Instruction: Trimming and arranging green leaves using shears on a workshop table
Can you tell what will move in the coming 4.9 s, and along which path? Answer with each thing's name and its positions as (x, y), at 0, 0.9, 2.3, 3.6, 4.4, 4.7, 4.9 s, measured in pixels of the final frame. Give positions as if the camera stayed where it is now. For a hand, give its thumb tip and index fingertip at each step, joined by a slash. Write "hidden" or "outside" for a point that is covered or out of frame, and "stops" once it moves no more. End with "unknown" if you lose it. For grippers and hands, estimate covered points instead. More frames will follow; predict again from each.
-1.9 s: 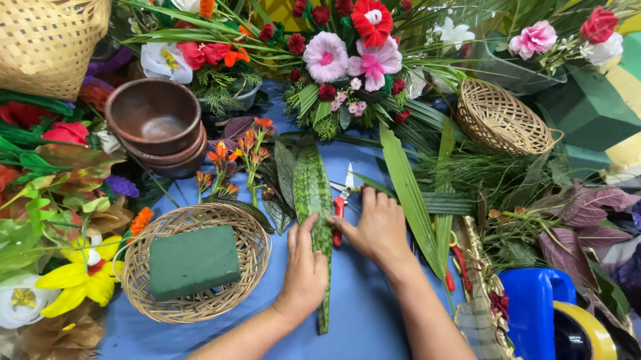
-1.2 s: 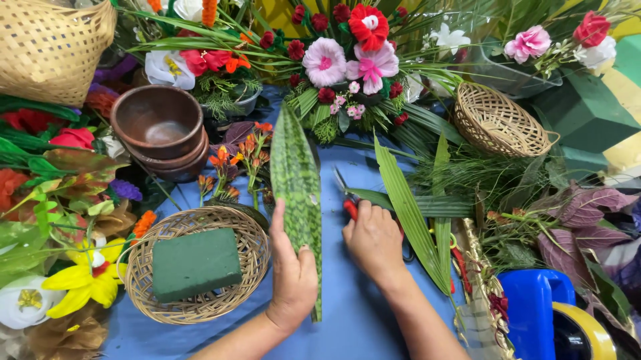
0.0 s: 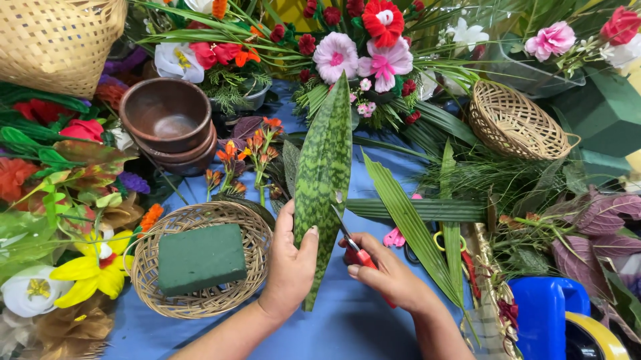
mottled snake plant leaf: (322, 190) (326, 189) (346, 204) (351, 212) (358, 218) (356, 229) (356, 229)
left hand: (313, 227)/(299, 198) (312, 224)/(301, 195) (329, 229)/(328, 230) (331, 230)/(334, 235) (336, 235)/(344, 236) (341, 242)/(343, 244) (340, 241)/(348, 241)
right hand: (352, 271)/(342, 249) (348, 265)/(351, 261) (345, 266)/(343, 256) (345, 268)/(343, 261) (342, 266)/(349, 280) (341, 261)/(336, 265) (339, 261)/(328, 255)

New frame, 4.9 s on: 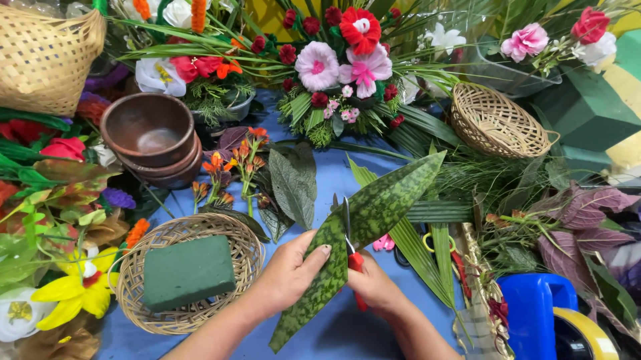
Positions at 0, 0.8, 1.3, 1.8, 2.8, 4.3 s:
red-handled shears: (353, 252) (385, 226) (341, 226) (377, 229) (405, 257) (425, 240)
mottled snake plant leaf: (344, 234) (297, 248) (298, 241) (314, 227) (316, 202) (314, 201)
mottled snake plant leaf tip: hidden (313, 193) (313, 193) (353, 192) (341, 197) (345, 204)
light green forked palm leaf: (419, 250) (419, 250) (419, 250) (419, 250) (419, 250) (368, 208)
left hand: (328, 247)/(337, 246) (289, 225)/(290, 201) (286, 230)/(283, 202) (302, 219)/(275, 180) (382, 259)/(376, 237) (366, 248)/(359, 226)
right hand: (329, 267)/(318, 262) (370, 244)/(363, 229) (337, 241)/(324, 235) (364, 248)/(358, 222) (398, 267)/(408, 245) (420, 261)/(395, 231)

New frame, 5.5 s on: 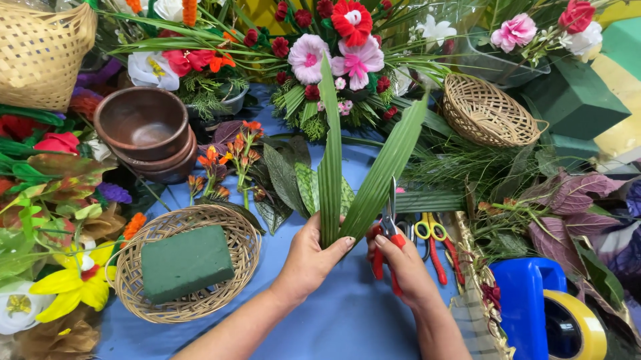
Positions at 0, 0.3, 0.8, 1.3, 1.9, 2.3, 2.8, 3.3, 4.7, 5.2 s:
red-handled shears: (389, 229) (389, 230) (398, 229) (404, 227) (408, 227) (431, 225) (391, 230) (371, 239) (386, 235) (392, 235)
light green forked palm leaf: (349, 195) (349, 194) (361, 204) (364, 210) (363, 212) (344, 214) (333, 200) (334, 200) (354, 211) (360, 217)
left hand: (351, 237)/(346, 222) (352, 241)/(348, 222) (353, 244)/(356, 226) (351, 250)/(355, 238) (350, 250)/(353, 240) (340, 229)/(346, 221) (328, 223)/(307, 182) (334, 228)/(304, 186) (347, 241)/(336, 205) (350, 247)/(342, 208)
right hand: (376, 238)/(369, 237) (375, 238)/(372, 236) (383, 235)/(378, 247) (390, 235)/(379, 252) (394, 231)/(385, 248) (420, 226)/(405, 220) (376, 242)/(371, 231) (358, 249)/(354, 238) (372, 241)/(368, 243) (377, 236)/(372, 254)

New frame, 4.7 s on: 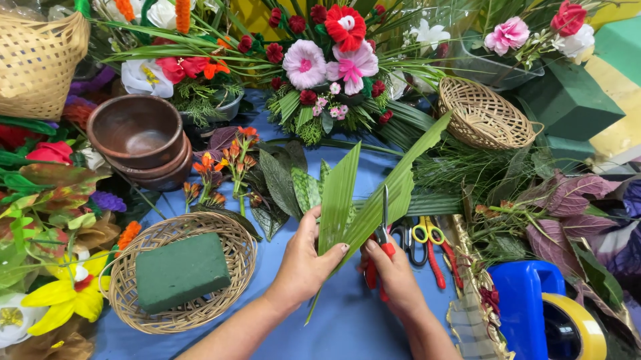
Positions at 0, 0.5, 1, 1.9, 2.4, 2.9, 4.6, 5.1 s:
red-handled shears: (383, 238) (389, 238) (382, 233) (367, 239) (431, 221) (370, 238) (374, 243) (374, 243)
light green forked palm leaf: (351, 215) (356, 220) (319, 201) (291, 185) stops
empty oval wicker basket: (486, 113) (486, 113) (486, 113) (486, 113) (486, 113) (486, 113) hidden (630, 88)
left hand: (344, 245)/(332, 209) (347, 251)/(338, 212) (323, 226)/(291, 186) (326, 234)/(323, 202) (335, 240)/(340, 221) (334, 249)/(334, 231) stops
right hand: (369, 244)/(365, 247) (374, 239)/(370, 258) (370, 243)/(369, 237) (357, 254)/(376, 235) (419, 218)/(415, 213) (354, 253)/(381, 229) unknown

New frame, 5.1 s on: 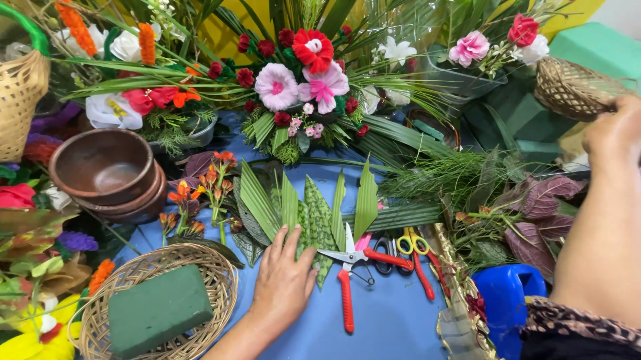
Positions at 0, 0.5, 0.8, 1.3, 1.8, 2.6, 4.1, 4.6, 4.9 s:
empty oval wicker basket: (583, 90) (574, 88) (553, 95) stops
dark green forked palm leaf: hidden hidden hidden hidden hidden hidden (512, 127) (462, 138) (423, 147)
bunch of dark palm fronds: (399, 138) (399, 138) (399, 138) (399, 138) (404, 144) (452, 124) (436, 122) stops
left hand: (315, 269)/(313, 249) (315, 270)/(314, 249) (315, 271)/(314, 251) (315, 270)/(314, 250) (315, 270)/(314, 250) (315, 271)/(314, 250) (316, 269)/(314, 249) (324, 270)/(320, 241) (342, 282)/(338, 246)
right hand: (606, 115)/(601, 104) (594, 99)/(595, 90) (503, 147)/(485, 134) (513, 174)/(494, 170) (491, 188)/(497, 186) (526, 141)/(530, 126) (535, 142)/(531, 135) unknown

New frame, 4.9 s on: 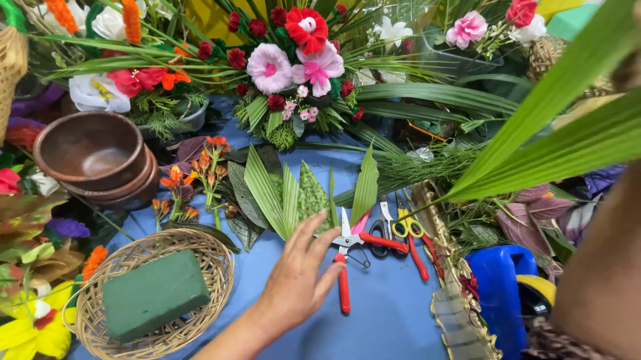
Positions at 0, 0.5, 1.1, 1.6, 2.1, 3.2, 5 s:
wide palm leaf tip: (366, 187) (366, 187) (366, 187) (353, 169) (359, 168) (327, 192) hidden
dark green forked palm leaf: (422, 131) (333, 152) (261, 139) (261, 139) (257, 133) (252, 134) (290, 143)
left hand: (342, 267)/(338, 231) (340, 269)/(351, 248) (296, 224)/(307, 207) (294, 223)/(300, 203) (293, 222)/(301, 205) (291, 224)/(297, 204) (310, 239)/(323, 226)

